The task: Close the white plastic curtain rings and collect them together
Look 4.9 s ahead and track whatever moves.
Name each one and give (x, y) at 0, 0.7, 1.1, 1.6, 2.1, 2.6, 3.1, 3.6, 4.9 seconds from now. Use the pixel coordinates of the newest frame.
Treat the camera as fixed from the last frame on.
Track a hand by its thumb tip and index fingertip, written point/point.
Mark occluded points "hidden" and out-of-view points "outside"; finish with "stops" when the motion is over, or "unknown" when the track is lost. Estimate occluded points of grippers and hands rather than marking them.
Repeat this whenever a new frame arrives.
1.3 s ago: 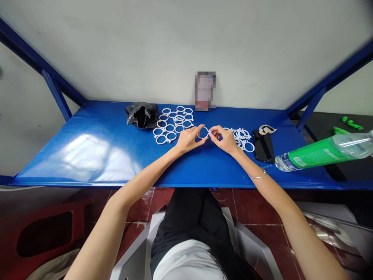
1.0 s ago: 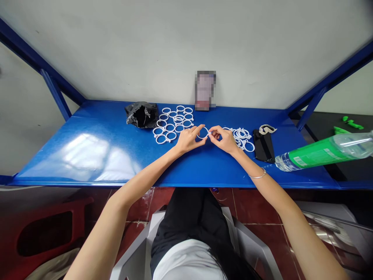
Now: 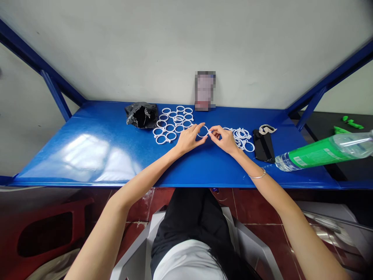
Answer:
left hand: (206, 136)/(204, 124) (207, 136)/(204, 124) (208, 136)/(204, 124) (208, 137)/(205, 126) (209, 138)/(205, 127) (209, 139)/(205, 128) (209, 139)/(205, 128) (209, 139)/(205, 128) (210, 135)/(206, 132)

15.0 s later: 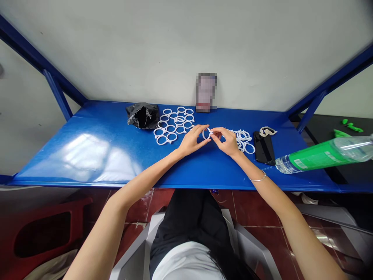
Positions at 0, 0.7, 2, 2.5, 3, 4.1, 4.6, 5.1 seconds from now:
white plastic curtain ring: (207, 134) (204, 135) (205, 132) (205, 133) (207, 138) (208, 142) stops
left hand: (210, 139)/(210, 126) (210, 138)/(206, 129) (208, 138)/(207, 125) (211, 139)/(206, 129) (212, 139)/(208, 138) (210, 139)/(205, 146) stops
right hand: (211, 135)/(209, 132) (211, 135)/(208, 132) (212, 132)/(209, 130) (210, 132)/(206, 131) (211, 132)/(211, 138) (211, 139)/(213, 142) (209, 143)/(211, 145) (209, 143)/(212, 144)

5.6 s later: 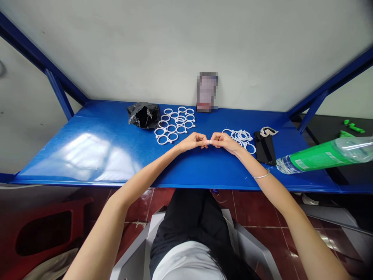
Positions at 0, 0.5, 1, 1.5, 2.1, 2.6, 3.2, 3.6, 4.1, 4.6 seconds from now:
white plastic curtain ring: (209, 142) (208, 137) (205, 138) (205, 135) stops
left hand: (213, 142)/(205, 147) (209, 132)/(207, 137) (209, 132)/(206, 136) (212, 141)/(208, 129) (211, 140)/(205, 131) (211, 139)/(207, 126) (208, 137)/(207, 126) stops
right hand: (210, 142)/(213, 143) (210, 135)/(210, 136) (208, 137)/(207, 133) (210, 134)/(211, 133) (210, 134)/(208, 131) (211, 133)/(209, 132) stops

